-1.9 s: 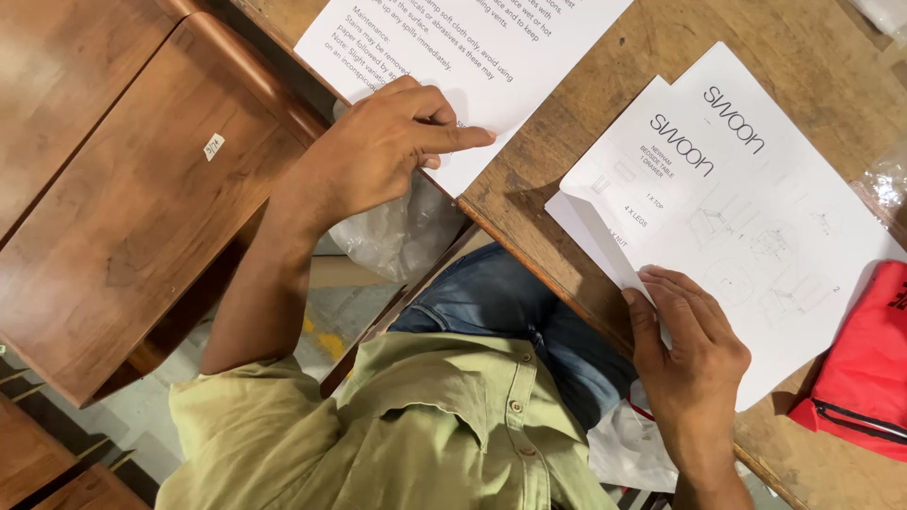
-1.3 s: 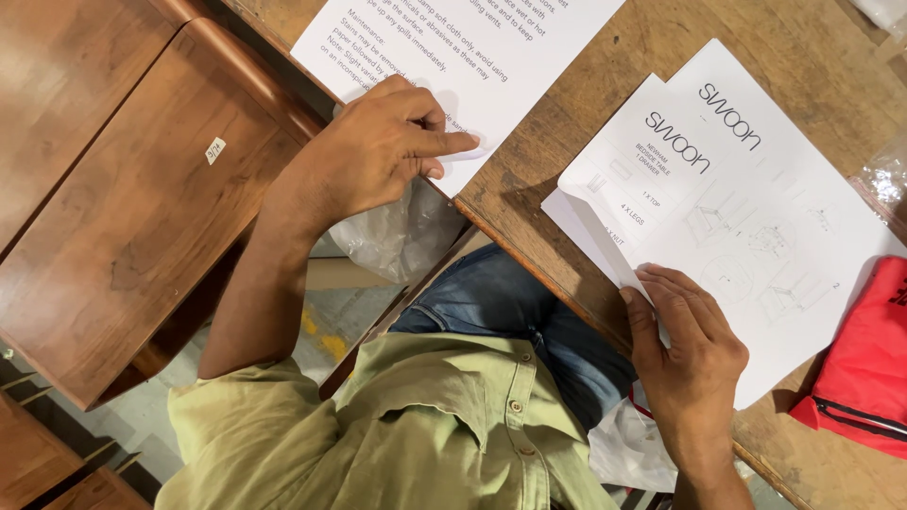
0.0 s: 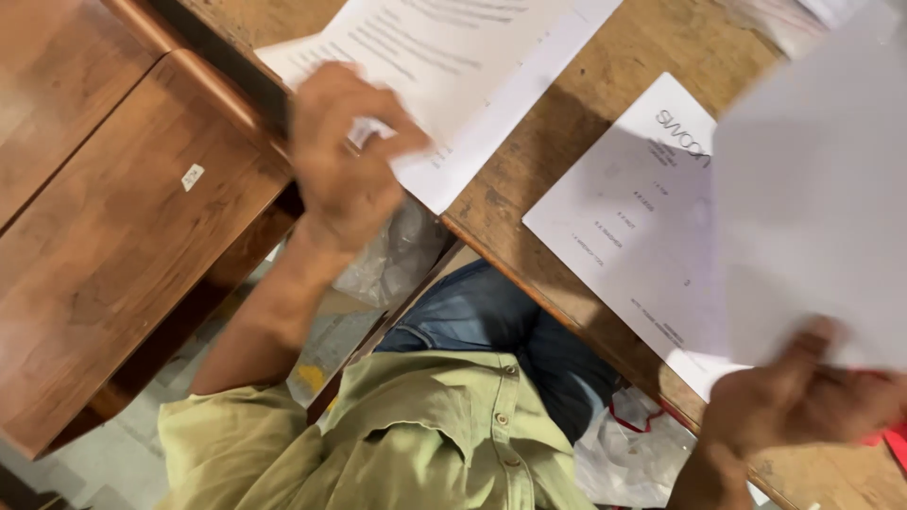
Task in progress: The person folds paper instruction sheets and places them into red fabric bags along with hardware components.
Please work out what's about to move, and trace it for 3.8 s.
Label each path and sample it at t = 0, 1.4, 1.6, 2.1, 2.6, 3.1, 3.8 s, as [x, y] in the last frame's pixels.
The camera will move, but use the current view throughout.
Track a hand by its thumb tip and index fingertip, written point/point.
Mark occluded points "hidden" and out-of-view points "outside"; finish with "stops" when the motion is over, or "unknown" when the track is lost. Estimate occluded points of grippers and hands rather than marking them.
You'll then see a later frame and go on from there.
Swoon assembly instruction sheet: [822, 198] [637, 193] [681, 160] [709, 168] [686, 169] [704, 212] [683, 147]
Swoon wood care sheet: [432, 57] hidden [629, 102] hidden hidden hidden [864, 212]
left hand: [415, 126]/[423, 136] [527, 193]/[506, 96] [519, 187]/[536, 98] [534, 124]/[529, 77] [556, 124]/[530, 107] [557, 112]/[536, 92] [556, 127]/[578, 118]
right hand: [812, 313]/[807, 352] [570, 309]/[631, 224] [756, 226]/outside [813, 190]/[840, 186] [767, 205]/[795, 190] [775, 209]/[789, 199] [750, 214]/[769, 189]

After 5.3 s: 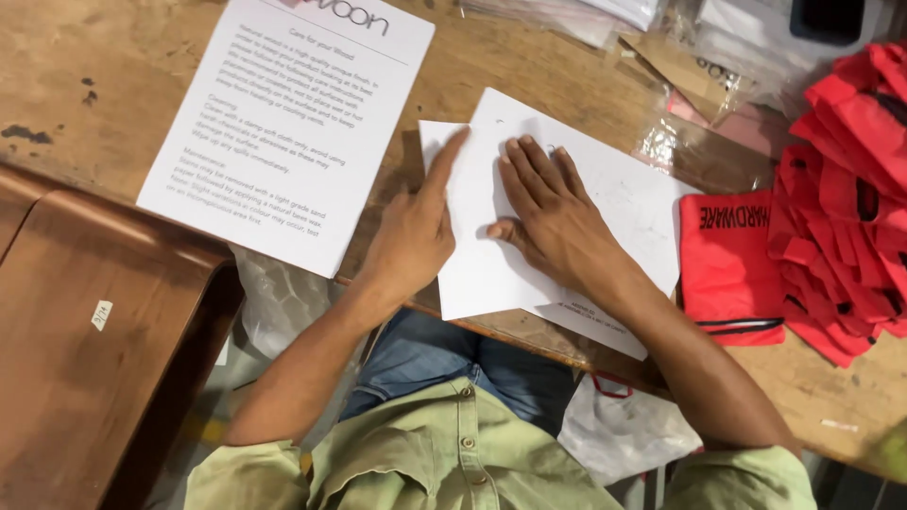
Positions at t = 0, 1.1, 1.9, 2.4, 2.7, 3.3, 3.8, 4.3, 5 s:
Swoon assembly instruction sheet: [489, 213] [502, 226] [543, 193] [577, 135] [557, 143] [534, 142] [527, 149] stops
left hand: [446, 196]/[455, 114] [455, 207]/[493, 171] [471, 163]/[534, 119] [554, 277]/[548, 216] [534, 275]/[523, 222] [524, 251]/[522, 225] [518, 247]/[519, 229] [517, 245]/[539, 208] [532, 246]/[528, 210]
right hand: [486, 232]/[507, 156] [521, 187]/[552, 127] [604, 217]/[598, 189] [595, 193]/[592, 182] [589, 194]/[599, 179] [574, 210]/[549, 161] [569, 217]/[534, 174] stops

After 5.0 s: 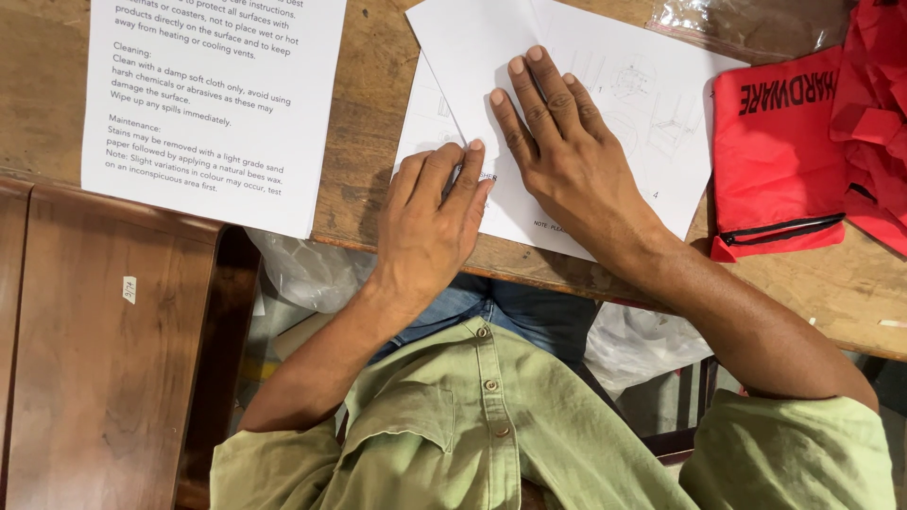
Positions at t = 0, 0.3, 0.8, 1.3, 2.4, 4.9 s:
Swoon assembly instruction sheet: [478, 64] [487, 61] [496, 55] [497, 57] [471, 3] outside
left hand: [491, 189]/[478, 146] [509, 168]/[484, 144] [485, 140]/[557, 94] [495, 158]/[586, 108] [471, 27]/outside outside
right hand: [549, 138]/[496, 94] [563, 136]/[524, 74] [602, 202]/[579, 147] [613, 184]/[602, 130] [562, 109]/[547, 45] outside

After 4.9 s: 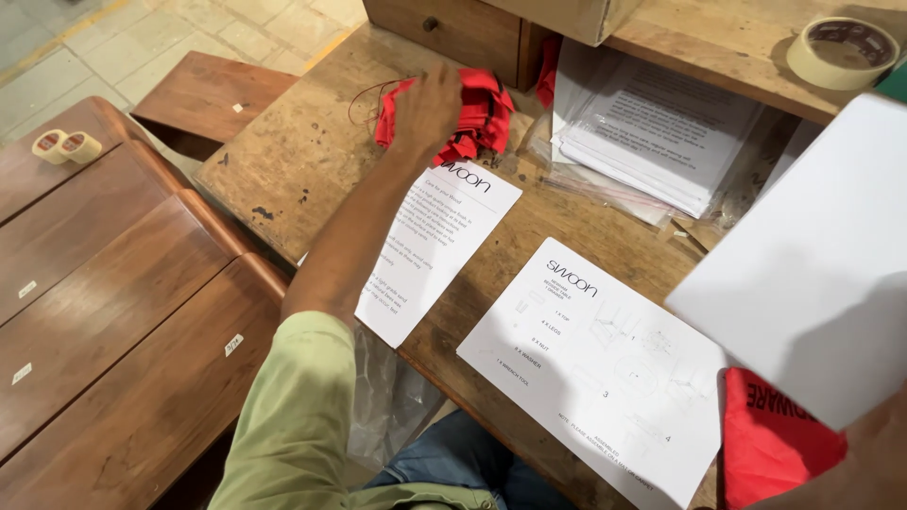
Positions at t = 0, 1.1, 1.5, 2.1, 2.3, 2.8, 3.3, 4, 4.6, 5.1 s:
Swoon assembly instruction sheet: [801, 255] [676, 210] [678, 213] [681, 215] [634, 245] [752, 214] [671, 214] [669, 234] [633, 285] [659, 283]
red HARDWARE fabric bag: [465, 102] [613, 214] [614, 209] [641, 197] [601, 158] [563, 141] [612, 173] [624, 191] [522, 264] [508, 269]
red HARDWARE fabric bag: hidden [643, 188] [646, 178] [629, 226] [649, 200] [622, 211] stops
left hand: [457, 93]/[453, 89] [610, 260]/[625, 192] [594, 221]/[610, 194] [593, 229]/[609, 213] [540, 180]/[547, 157] [525, 185]/[528, 162] [601, 253]/[618, 241] [577, 235]/[571, 224] [524, 314]/[525, 300] [530, 306]/[522, 303]
right hand: [891, 328]/[868, 297] [624, 226]/[629, 232] [630, 229]/[628, 218] [651, 235]/[632, 233] [687, 221]/[669, 226] [731, 211]/[733, 225] [642, 252]/[634, 230] [666, 225]/[666, 217] [639, 272]/[640, 263] [681, 286]/[734, 266]

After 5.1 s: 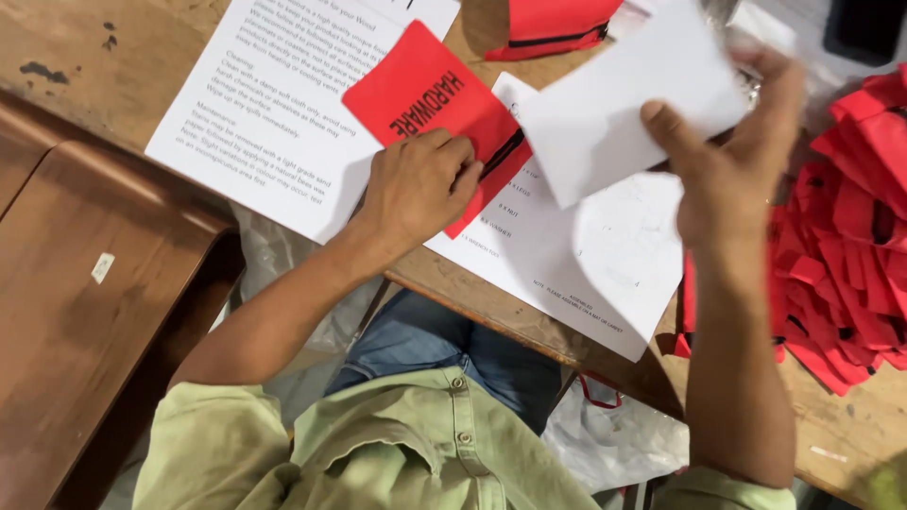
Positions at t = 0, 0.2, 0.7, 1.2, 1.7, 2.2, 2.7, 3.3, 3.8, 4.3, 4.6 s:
Swoon assembly instruction sheet: [631, 106] [597, 136] [622, 171] [566, 204] [545, 196] [541, 197] [531, 203] [525, 210] [532, 208] [522, 192] [522, 204]
red HARDWARE fabric bag: [437, 120] [435, 113] [445, 133] [452, 124] [432, 116] [435, 114] [418, 111] [478, 92] [496, 91] [481, 86] [469, 93]
left hand: [473, 164]/[462, 162] [487, 178]/[471, 160] [490, 167]/[477, 168] [498, 170]/[504, 153] [499, 153]/[494, 135] [510, 133]/[492, 135] [512, 128]/[507, 110] [531, 131]/[550, 127] [506, 160]/[527, 138] [496, 157]/[510, 132] [516, 160]/[524, 122]
right hand: [658, 107]/[727, 68] [629, 150]/[668, 146] [611, 210]/[718, 181] [543, 243]/[559, 210] [519, 233]/[530, 199] [557, 209]/[590, 175] [554, 220]/[574, 187] [543, 240]/[550, 193] [551, 217]/[567, 195] [552, 219]/[558, 191] [547, 227]/[535, 233]

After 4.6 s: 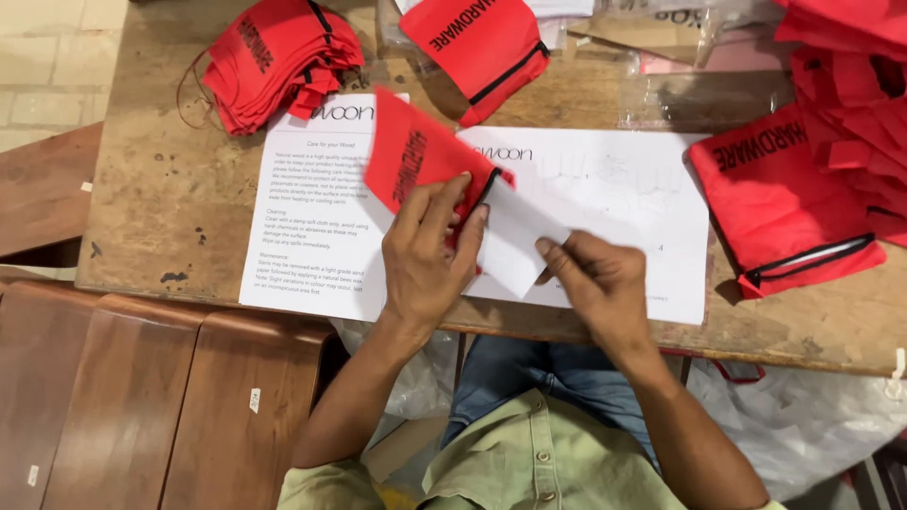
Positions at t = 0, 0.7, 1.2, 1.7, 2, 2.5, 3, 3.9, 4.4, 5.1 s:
Swoon assembly instruction sheet: [513, 238] [593, 213] hidden hidden hidden hidden hidden hidden hidden hidden
red HARDWARE fabric bag: [429, 170] [509, 142] [484, 176] [494, 178] [498, 166] [485, 200] outside [809, 20] hidden hidden
Swoon assembly instruction sheet: [581, 220] [581, 220] [581, 220] [581, 220] [581, 220] [581, 220] [581, 220] [581, 220] [576, 207] [619, 150]
left hand: [479, 211]/[470, 180] [519, 245]/[521, 208] [536, 267]/[531, 233] [524, 292]/[533, 260] [512, 287]/[525, 247] [498, 258]/[514, 224] [531, 264]/[548, 235] [484, 255]/[489, 232] [419, 251]/[421, 238] outside
right hand: [543, 250]/[538, 258] [613, 223]/[625, 209] unknown

